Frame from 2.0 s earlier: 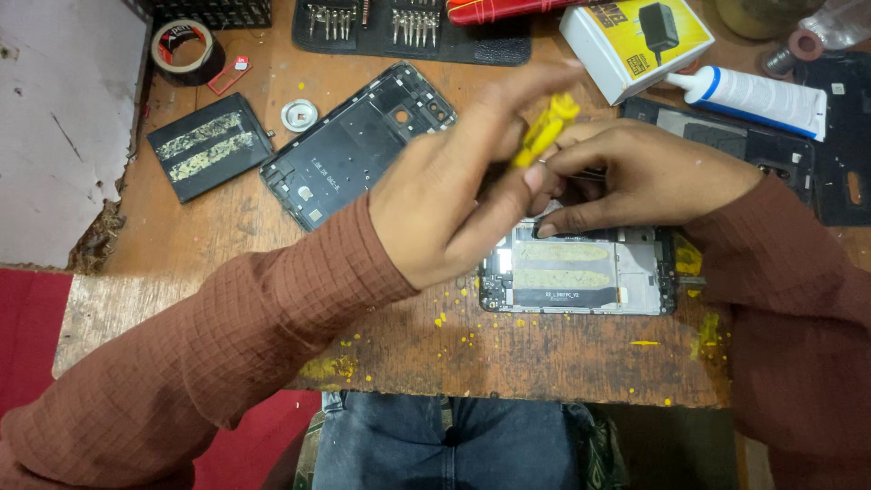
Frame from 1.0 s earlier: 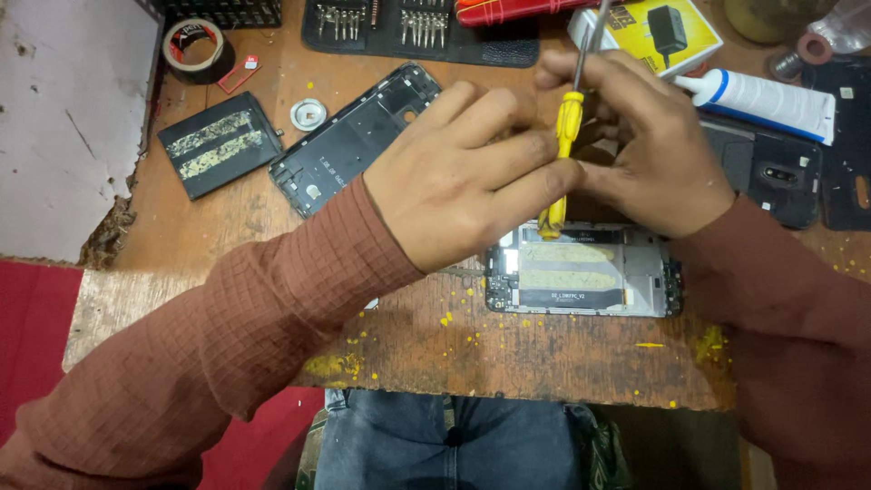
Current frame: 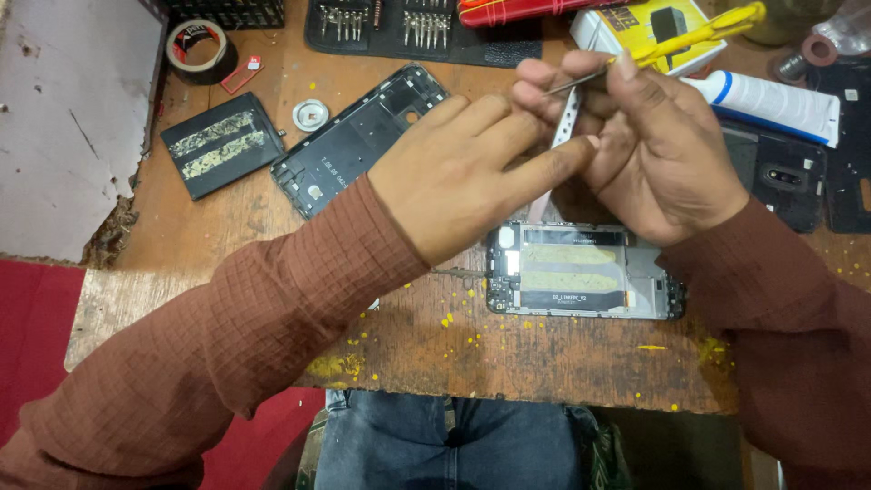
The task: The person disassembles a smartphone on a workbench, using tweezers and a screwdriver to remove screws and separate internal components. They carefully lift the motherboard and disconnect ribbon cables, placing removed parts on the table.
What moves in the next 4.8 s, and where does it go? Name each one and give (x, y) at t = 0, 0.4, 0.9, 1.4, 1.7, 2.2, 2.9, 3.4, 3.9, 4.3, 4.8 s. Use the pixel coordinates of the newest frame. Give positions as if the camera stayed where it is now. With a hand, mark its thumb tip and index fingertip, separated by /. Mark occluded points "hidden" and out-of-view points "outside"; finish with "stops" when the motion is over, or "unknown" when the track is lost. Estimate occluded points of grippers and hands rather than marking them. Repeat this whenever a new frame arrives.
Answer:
yellow screwdriver: (660, 52) (626, 85) (645, 39) (595, 165) (591, 174) (584, 160) stops
metal tweezers: (561, 140) (548, 162) (491, 80) (469, 141) (461, 134) (466, 130) (466, 122) (466, 118) (465, 121) (466, 129) (464, 130)
left hand: (519, 180)/(575, 148) (521, 183)/(562, 151) (516, 120)/(488, 112) (495, 205)/(500, 181) (488, 192)/(488, 171) (493, 185)/(488, 168) (491, 173)/(490, 149) (490, 168)/(490, 151) (491, 177)/(490, 154) (489, 188)/(493, 167) (487, 185)/(493, 165)
right hand: (629, 60)/(568, 65) (601, 92)/(531, 104) (643, 62)/(628, 30) (577, 229)/(562, 184) (572, 231)/(553, 178) (573, 220)/(554, 176) (568, 218)/(551, 173) stops

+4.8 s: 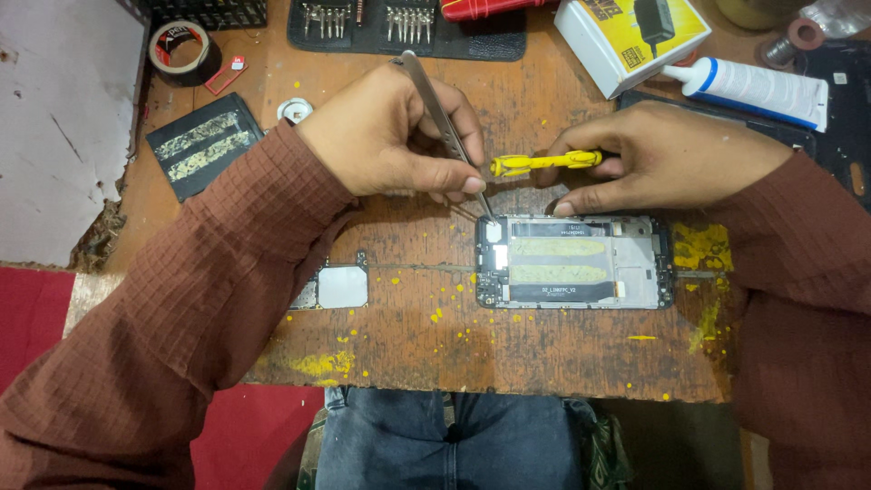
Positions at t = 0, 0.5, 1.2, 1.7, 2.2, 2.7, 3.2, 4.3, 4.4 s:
metal tweezers: (449, 135) (448, 135) (394, 90) (325, 60) (434, 161) (461, 193) (462, 197) stops
left hand: (474, 187)/(480, 168) (474, 186)/(479, 170) (421, 140)/(419, 117) (351, 94)/(340, 68) (454, 222)/(480, 195) (475, 244)/(493, 226) (478, 246)/(497, 231) stops

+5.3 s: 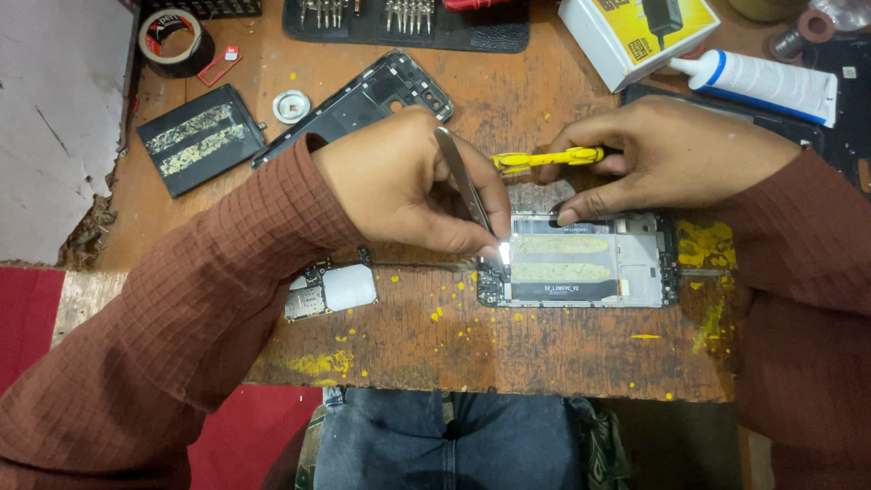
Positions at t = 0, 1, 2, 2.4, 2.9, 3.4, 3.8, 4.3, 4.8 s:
metal tweezers: (470, 196) (472, 201) (469, 205) (469, 212) (464, 222) (459, 211) (462, 218) (469, 225) (478, 234)
left hand: (483, 251)/(500, 233) (485, 254)/(503, 234) (481, 260)/(503, 240) (480, 266)/(504, 250) (477, 269)/(501, 254) (472, 264)/(493, 248) (477, 268)/(499, 250) (485, 271)/(502, 257) (487, 273)/(502, 262)

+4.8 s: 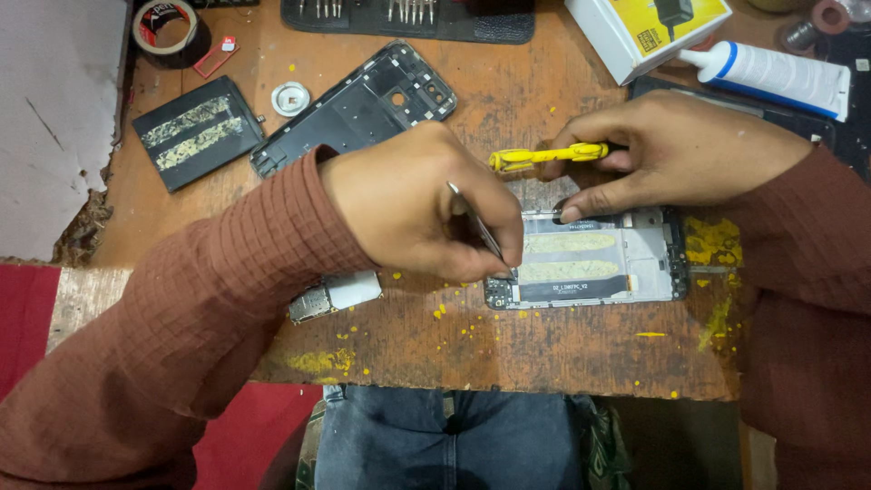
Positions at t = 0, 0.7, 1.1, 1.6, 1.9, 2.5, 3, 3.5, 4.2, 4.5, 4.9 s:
yellow screwdriver: (569, 154) (560, 147) (567, 56) (556, 86) (554, 99) (484, 88) (541, 201) (546, 203) (519, 203) (536, 208) (538, 208)
metal tweezers: (482, 230) (424, 97) (438, 106) (444, 131) (447, 130) (452, 128) stops
left hand: (491, 271)/(507, 260) (455, 159)/(468, 116) (452, 142)/(460, 26) (448, 144)/(466, 18) (509, 174)/(520, 70) (507, 122)/(506, 56) (528, 218)/(583, 125) (518, 222)/(588, 133) (553, 222)/(582, 142) (555, 243)/(587, 142) (560, 251)/(592, 155)
right hand: (565, 223)/(544, 166) (559, 209)/(545, 166) (586, 79)/(558, 78) (563, 125)/(553, 100) (553, 155)/(546, 110) (549, 212)/(540, 156) (542, 241)/(541, 211) (542, 241)/(533, 203) (549, 241)/(522, 189) (551, 247)/(523, 189) (544, 246)/(521, 193)

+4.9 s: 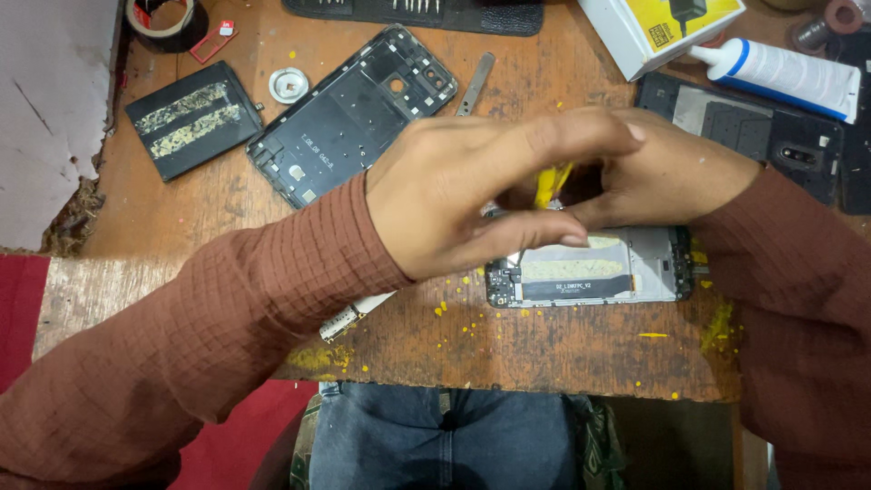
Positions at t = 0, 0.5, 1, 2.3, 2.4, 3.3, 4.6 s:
yellow screwdriver: (544, 199) (535, 184) (534, 187) hidden hidden hidden (443, 175)
left hand: (565, 244)/(603, 143) (552, 206)/(587, 96) (543, 202)/(580, 106) (487, 152)/(499, 106) (478, 147)/(490, 106) (478, 151)/(478, 123) (493, 322)/(529, 282)
right hand: (547, 236)/(525, 180) (547, 242)/(543, 203) (544, 242)/(547, 204) (539, 240)/(512, 210) (541, 241)/(518, 211) (542, 240)/(520, 212) (551, 234)/(533, 219)

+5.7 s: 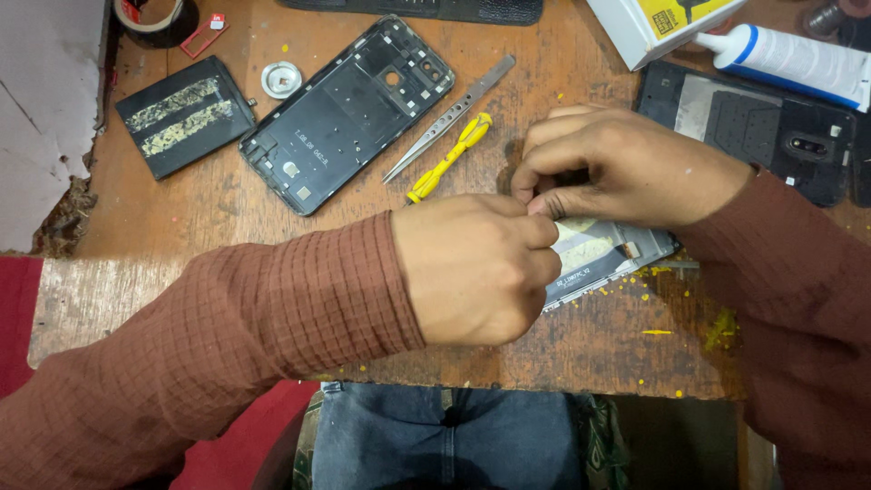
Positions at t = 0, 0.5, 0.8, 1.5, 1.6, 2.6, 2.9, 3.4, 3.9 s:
metal tweezers: (450, 118) (450, 118) (450, 118) (450, 118) (450, 118) (507, 69) (484, 164) (465, 367) (300, 320)
opened smartphone chassis: (578, 249) (573, 250) (571, 250) (580, 255) (579, 256) (583, 248) (595, 232) (574, 234) (575, 237)
phone motherboard with silver shields: (337, 306) (337, 306) (337, 306) (337, 306) (337, 306) (337, 306) (337, 306) (337, 306) (276, 240)
left hand: (511, 310)/(500, 289) (502, 291)/(498, 282) (463, 300)/(503, 261) (441, 151)/(376, 108) (449, 155)/(399, 110) (490, 126)/(473, 21) (526, 197)/(545, 169) (459, 434)/(478, 382) (346, 370)/(331, 310)
right hand: (539, 222)/(523, 199) (538, 222)/(514, 195) (539, 228)/(527, 203) (534, 236)/(526, 213) (532, 235)/(527, 211) (546, 225)/(535, 201) (557, 206)/(557, 176) (541, 207)/(545, 182) (548, 201)/(521, 164)

